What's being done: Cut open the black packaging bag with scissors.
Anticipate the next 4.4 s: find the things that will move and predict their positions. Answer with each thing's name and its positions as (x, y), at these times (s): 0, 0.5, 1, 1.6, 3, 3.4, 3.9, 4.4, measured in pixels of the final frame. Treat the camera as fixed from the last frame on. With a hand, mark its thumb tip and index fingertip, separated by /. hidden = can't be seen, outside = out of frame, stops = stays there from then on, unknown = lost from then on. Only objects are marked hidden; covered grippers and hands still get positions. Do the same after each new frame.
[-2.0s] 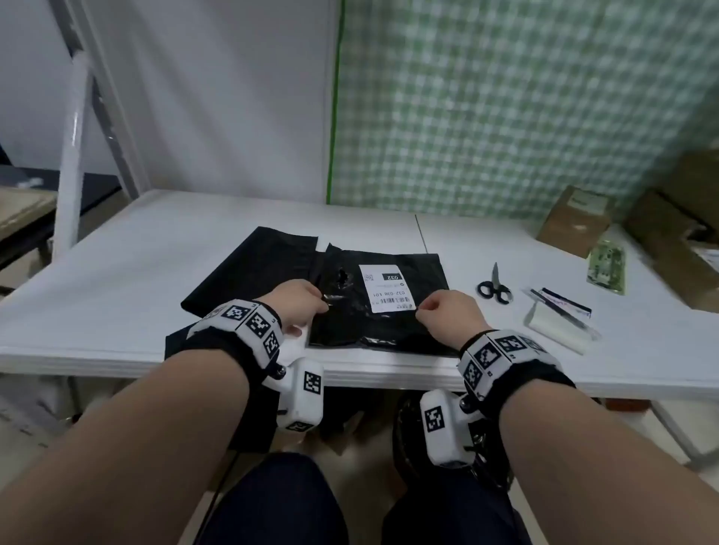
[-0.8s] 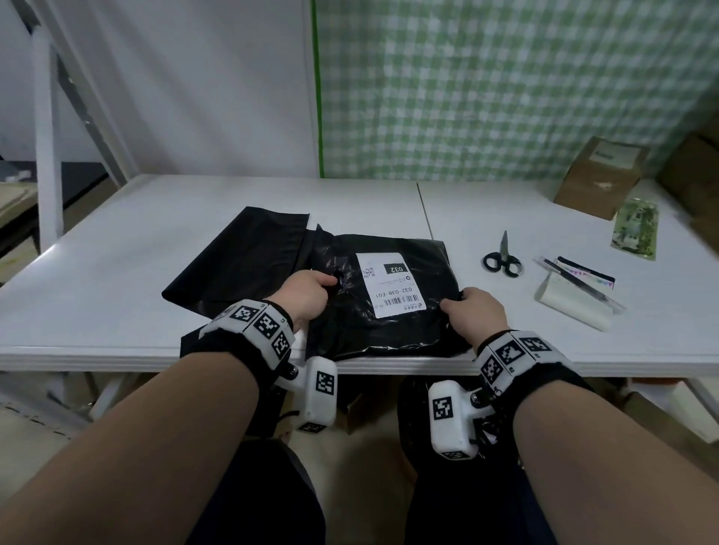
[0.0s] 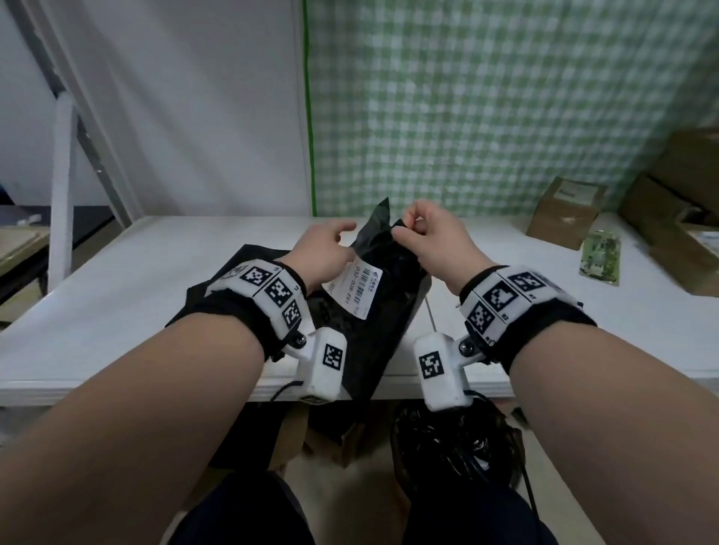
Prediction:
black plastic mailer bag with white label: (371, 301) (384, 298) (341, 269) (388, 303) (349, 311) stops
black-handled scissors: (479, 286) (479, 286) (479, 286) (479, 286) (459, 338) (460, 369) (453, 383) (442, 382)
left hand: (355, 248)/(354, 221) (338, 232)/(339, 228) (288, 176)/(296, 174) (373, 241)/(388, 243) (399, 348)/(406, 354) (401, 354)/(408, 357) (393, 342)/(398, 349) (398, 345)/(402, 351)
right hand: (393, 229)/(406, 230) (393, 229)/(393, 201) (373, 225)/(398, 242) (408, 303)/(426, 317) (452, 359)/(457, 372) (445, 359)/(456, 383) (441, 365)/(445, 416) (425, 362)/(431, 409)

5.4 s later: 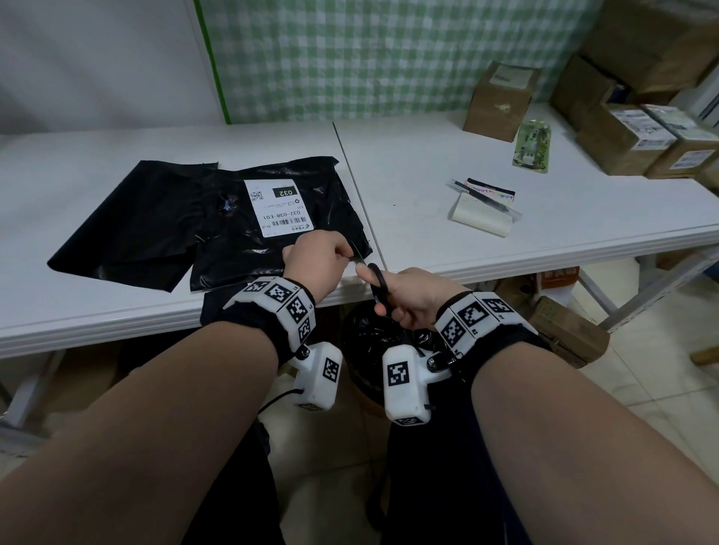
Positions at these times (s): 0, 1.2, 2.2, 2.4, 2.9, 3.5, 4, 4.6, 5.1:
black plastic mailer bag with white label: (277, 222) (274, 224) (277, 223) (278, 225) (280, 226) (286, 230) (290, 222) stops
black-handled scissors: (372, 276) (355, 268) (352, 261) (348, 258) (350, 253) (348, 251) (354, 245) (354, 235) (351, 233)
left hand: (342, 251)/(355, 254) (341, 269)/(343, 263) (336, 277)/(337, 269) (334, 279)/(336, 271) (332, 284)/(334, 277) (326, 296)/(329, 286) (311, 264)/(318, 256) (339, 276)/(343, 228) (329, 270)/(349, 240)
right hand: (351, 262)/(367, 294) (334, 250)/(347, 285) (331, 238)/(338, 269) (328, 240)/(340, 271) (331, 233)/(340, 267) (332, 232)/(339, 266) (337, 226)/(341, 254) (344, 218)/(342, 254) (337, 218)/(340, 249)

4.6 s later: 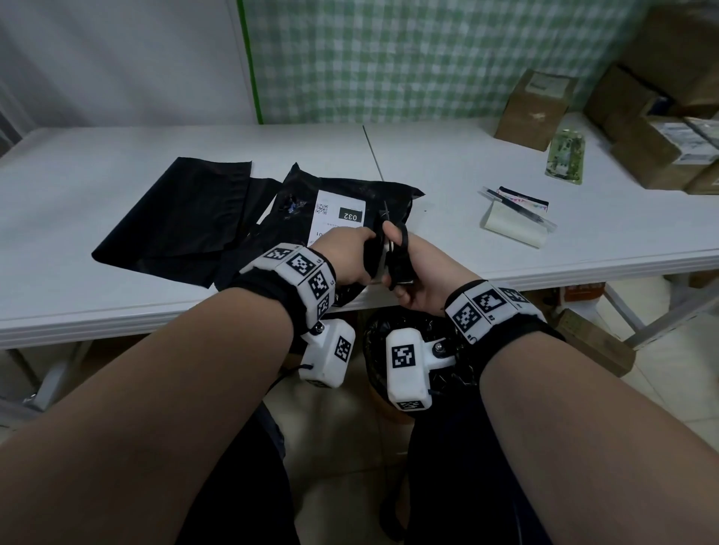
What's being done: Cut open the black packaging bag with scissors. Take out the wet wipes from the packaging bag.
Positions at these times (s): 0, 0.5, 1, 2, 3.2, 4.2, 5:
black plastic mailer bag with white label: (329, 222) (330, 222) (332, 224) (332, 226) (305, 209) (340, 214) (315, 206)
black-handled scissors: (395, 240) (390, 238) (390, 234) (393, 226) (478, 179) (426, 201) (439, 223)
left hand: (371, 280)/(376, 233) (362, 274)/(381, 245) (357, 279)/(379, 243) (358, 282)/(380, 242) (335, 244)/(339, 214) (329, 166)/(338, 172) (374, 228)/(380, 217)
right hand: (382, 223)/(379, 259) (374, 223)/(375, 253) (375, 217)/(379, 250) (378, 212)/(393, 240) (462, 178)/(479, 201) (415, 209)/(434, 228) (447, 229)/(460, 228)

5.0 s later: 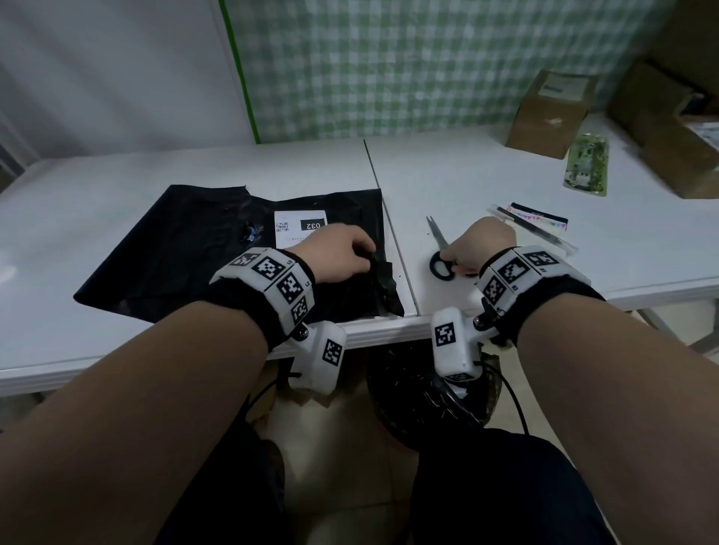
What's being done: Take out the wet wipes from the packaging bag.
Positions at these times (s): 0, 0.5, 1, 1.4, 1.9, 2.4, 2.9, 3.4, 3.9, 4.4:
black plastic mailer bag with white label: (303, 238) (303, 247) (299, 257) (300, 255) (300, 254) (291, 258) (275, 253) (278, 253) (278, 249) (281, 246)
blue and white wet wipe packs: hidden hidden hidden (316, 262) (316, 262) (304, 265) (297, 282) (301, 275) (295, 268) (292, 264)
left hand: (368, 260)/(375, 246) (338, 285)/(334, 288) (346, 284)/(324, 312) (293, 263)/(299, 249) (281, 267)/(291, 247) (287, 285)/(295, 219) (284, 315)/(298, 233) (287, 317)/(296, 232) (295, 295)/(261, 192) (290, 289)/(267, 194)
right hand: (451, 255)/(465, 256) (378, 273)/(375, 273) (341, 321)/(340, 311) (334, 290)/(321, 285) (336, 293)/(334, 288) (320, 264)/(327, 263) (298, 253)/(302, 252) (312, 251)/(314, 251) (310, 265)/(298, 264) (267, 282)/(286, 281)

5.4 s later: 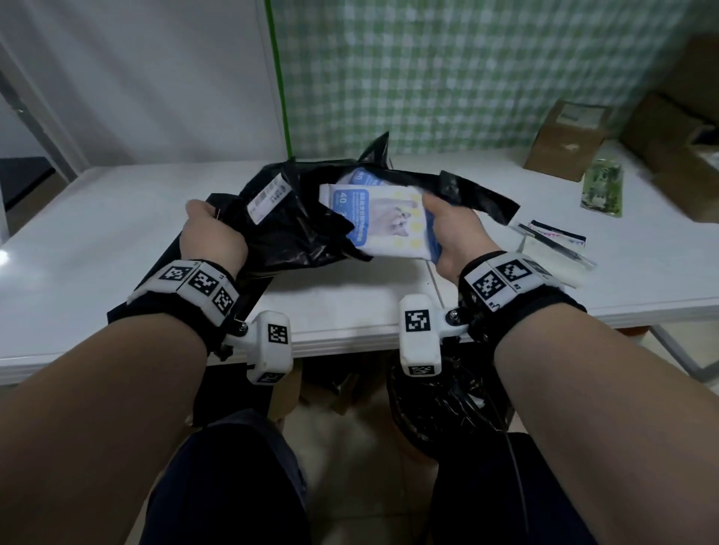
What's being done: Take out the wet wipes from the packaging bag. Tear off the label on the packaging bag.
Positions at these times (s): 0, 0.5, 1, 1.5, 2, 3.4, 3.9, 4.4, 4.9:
black plastic mailer bag with white label: (290, 222) (298, 226) (367, 223) (367, 223) (367, 223) (367, 223) (367, 223) (367, 223) (318, 233)
blue and white wet wipe packs: (380, 219) (407, 223) (399, 220) (378, 266) (380, 272) (429, 182) (463, 194) (449, 198) (449, 202)
left hand: (216, 228)/(212, 213) (227, 241)/(215, 239) (310, 181)/(293, 189) (350, 283)/(343, 242) (356, 285)/(351, 254) (406, 146)/(407, 158) (413, 164)/(406, 177) (404, 170)/(402, 179) (288, 239)/(268, 222)
right hand: (412, 194)/(407, 208) (445, 223)/(431, 224) (442, 211)/(435, 217) (415, 238)/(418, 235) (406, 261)/(422, 232) (452, 177)/(455, 183) (476, 192)/(482, 202) (481, 196)/(491, 189) (389, 231)/(388, 235)

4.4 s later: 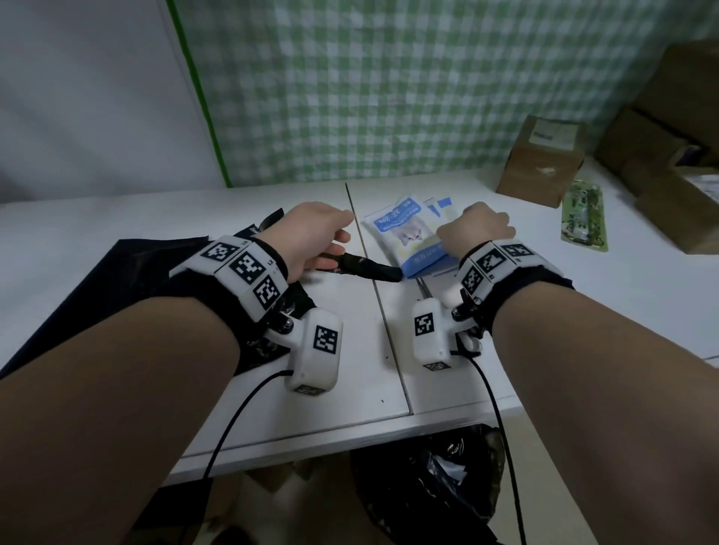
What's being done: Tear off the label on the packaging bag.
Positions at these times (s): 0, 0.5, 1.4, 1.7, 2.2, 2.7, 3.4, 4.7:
black plastic mailer bag with white label: (286, 301) (224, 318) (239, 397) (231, 444) (246, 427) (221, 461) (207, 454) (205, 468)
left hand: (350, 214)/(350, 222) (202, 309)/(178, 284) (277, 405)/(277, 371) (271, 419)/(270, 423) (256, 422)/(248, 370) (253, 465)/(241, 365) (258, 469)/(223, 363) (238, 473)/(226, 373)
right hand: (449, 235)/(460, 225) (333, 295)/(335, 295) (286, 411)/(318, 432) (300, 359)/(299, 347) (295, 442)/(304, 398) (254, 445)/(258, 428) (246, 430)/(250, 428) (235, 469)/(246, 430)

